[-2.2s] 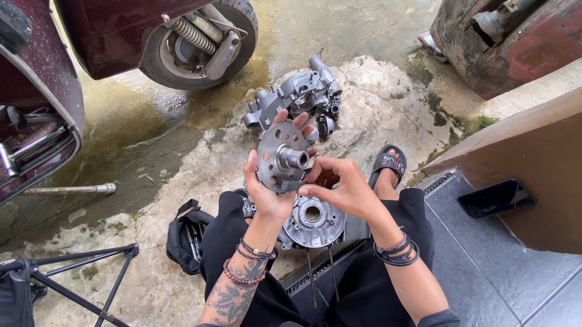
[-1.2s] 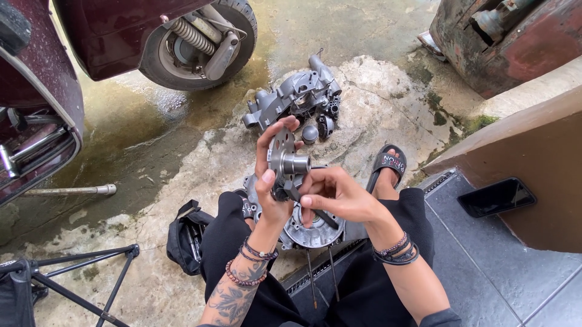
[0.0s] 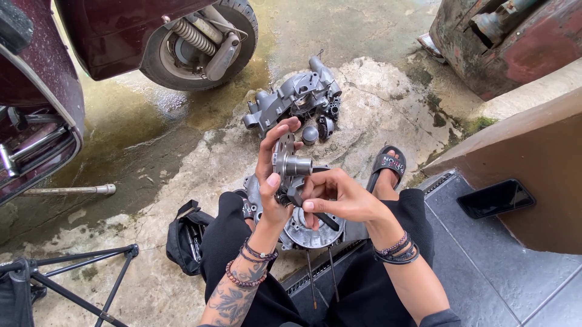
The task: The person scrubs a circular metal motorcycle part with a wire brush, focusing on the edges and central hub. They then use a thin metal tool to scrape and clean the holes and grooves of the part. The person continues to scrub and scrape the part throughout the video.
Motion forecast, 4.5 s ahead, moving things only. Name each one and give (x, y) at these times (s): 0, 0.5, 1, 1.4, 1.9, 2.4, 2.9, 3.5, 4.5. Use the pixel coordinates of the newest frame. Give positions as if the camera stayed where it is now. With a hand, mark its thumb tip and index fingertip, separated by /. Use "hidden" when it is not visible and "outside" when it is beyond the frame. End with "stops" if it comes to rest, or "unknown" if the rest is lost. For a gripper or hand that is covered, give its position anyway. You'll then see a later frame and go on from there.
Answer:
round perforated metal clutch plate: (286, 165) (291, 162) (289, 159) (290, 161) (293, 159) (297, 163) (296, 163) (296, 164) (301, 168)
dark long-handled wire brush: (316, 210) (320, 200) (316, 186) (317, 187) (335, 167) (340, 168) (338, 171) (340, 178) (342, 158)
left hand: (276, 177)/(285, 124) (273, 162)/(289, 120) (259, 146)/(285, 115) (261, 147)/(290, 117) (278, 159)/(298, 115) (290, 168)/(306, 122) (287, 172)/(308, 123) (291, 180)/(306, 118) (289, 183)/(315, 124)
right hand: (302, 211)/(302, 211) (305, 193)/(307, 195) (308, 192)/(311, 191) (309, 191)/(313, 192) (328, 170)/(327, 165) (323, 179)/(325, 175) (321, 185)/(323, 180) (328, 164)/(328, 166) (338, 158)/(336, 154)

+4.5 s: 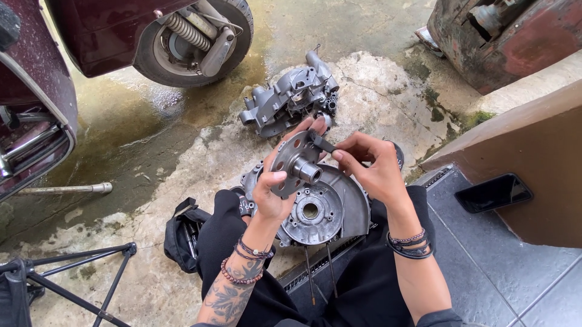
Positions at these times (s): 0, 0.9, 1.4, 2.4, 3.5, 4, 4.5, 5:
round perforated metal clutch plate: (297, 164) (304, 167) (313, 168) (313, 166) (310, 168) (309, 173) stops
dark long-handled wire brush: (339, 154) (346, 154) (345, 161) (350, 154) (355, 155) (358, 153) (355, 157) (363, 153)
left hand: (285, 180)/(311, 120) (295, 158)/(323, 127) (311, 158)/(331, 139) (301, 151)/(330, 136) (284, 145)/(334, 141) (291, 147)/(339, 143) (292, 148)/(336, 145) (288, 153)/(323, 154)
right hand: (335, 154)/(333, 150) (333, 157)/(337, 147) (326, 174)/(328, 162) (332, 165)/(337, 155) (330, 166)/(337, 156) (342, 160)/(346, 152) (339, 163)/(342, 155) (350, 157)/(355, 149)

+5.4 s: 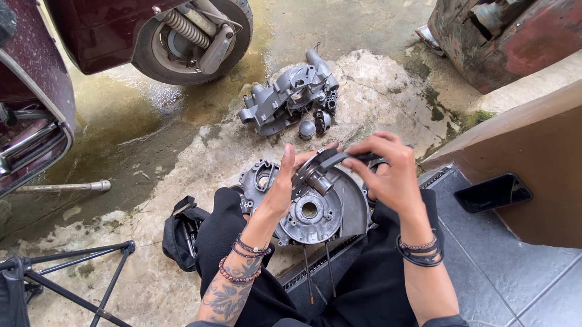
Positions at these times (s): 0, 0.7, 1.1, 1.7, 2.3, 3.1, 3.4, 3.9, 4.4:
dark long-handled wire brush: (362, 155) (363, 152) (363, 151) (349, 164) (362, 156) (370, 147) (351, 161) (362, 154) (349, 149)
left hand: (289, 143)/(335, 147) (289, 145)/(339, 147) (288, 147)/(334, 142) (296, 151)/(334, 142) (296, 147)/(331, 145) (294, 147)/(331, 141) (294, 149)/(334, 147) (296, 149)/(334, 144) (290, 170)/(306, 149)
right hand: (342, 162)/(347, 152) (347, 161)/(351, 155) (345, 158)/(350, 149) (327, 174)/(332, 165) (339, 166)/(345, 157) (347, 157)/(352, 148) (328, 175)/(333, 163) (339, 163)/(344, 153) (340, 148)/(341, 146)

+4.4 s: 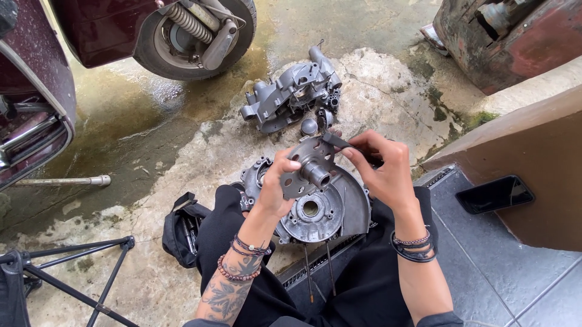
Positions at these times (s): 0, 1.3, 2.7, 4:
round perforated metal clutch plate: (306, 167) (282, 157) (284, 159) (280, 151)
dark long-handled wire brush: (355, 150) (324, 163) (331, 175) (374, 138)
left hand: (294, 170)/(310, 150) (267, 164)/(276, 122) (269, 175)/(288, 119) (250, 141)/(281, 112)
right hand: (345, 149)/(347, 147) (320, 161)/(321, 169) (319, 160)/(325, 172) (352, 143)/(363, 135)

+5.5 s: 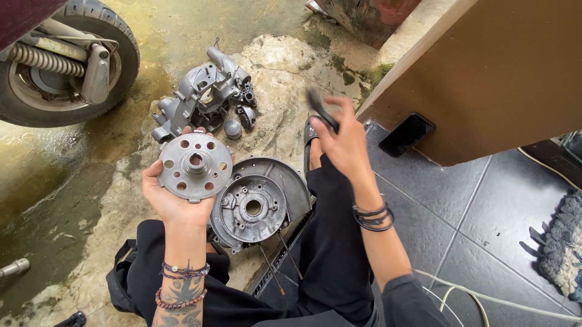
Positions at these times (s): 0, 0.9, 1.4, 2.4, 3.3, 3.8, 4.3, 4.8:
round perforated metal clutch plate: (195, 165) (171, 168) (181, 172) (176, 169) (200, 173) stops
dark long-handled wire brush: (327, 118) (220, 149) (242, 132) (217, 179) (226, 166) (229, 169) (232, 164) (240, 168)
left hand: (161, 164)/(187, 130) (143, 170)/(157, 130) (142, 172)/(155, 172) (123, 159)/(170, 124) (184, 150)/(199, 132) (189, 150)/(205, 134) (195, 153)/(207, 134) (184, 152)/(203, 134)
right hand: (312, 121)/(326, 103) (220, 151)/(222, 149) (214, 151)/(216, 139) (198, 187)/(205, 179) (210, 193)/(210, 178) (211, 201)/(215, 186) (216, 190)/(220, 173) (214, 193)/(218, 179)

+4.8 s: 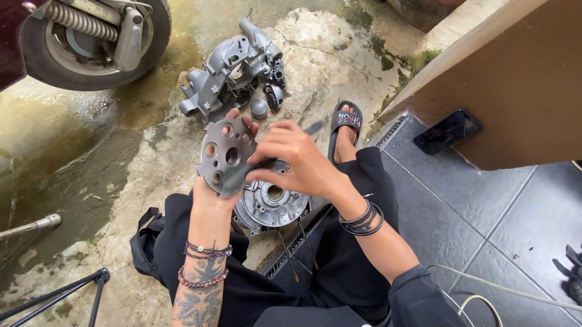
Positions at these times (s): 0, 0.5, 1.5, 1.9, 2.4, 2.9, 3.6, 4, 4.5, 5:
round perforated metal clutch plate: (228, 157) (234, 157) (238, 154) (248, 156) (250, 161) (257, 162) (262, 159) (269, 165) (274, 176) (269, 179)
dark long-handled wire brush: (273, 157) (267, 132) (322, 107) (332, 116) (315, 127) (341, 103) (341, 107) (337, 110) (328, 124) (318, 128)
left hand: (215, 133)/(234, 116) (226, 128)/(243, 112) (189, 153)/(221, 137) (193, 151)/(228, 131) (209, 154)/(237, 136) (213, 160)/(238, 142) (217, 150)/(247, 136) (237, 143)/(270, 131) (256, 150)/(271, 151) (227, 140)/(283, 156)
right hand: (244, 181)/(250, 166) (260, 132)/(265, 116) (326, 103)/(296, 104) (294, 123)/(297, 119) (270, 146)/(283, 139) (304, 115)/(314, 114) (304, 119)/(312, 118) (302, 123)/(307, 120) (292, 147)/(298, 139) (282, 157)/(286, 145)

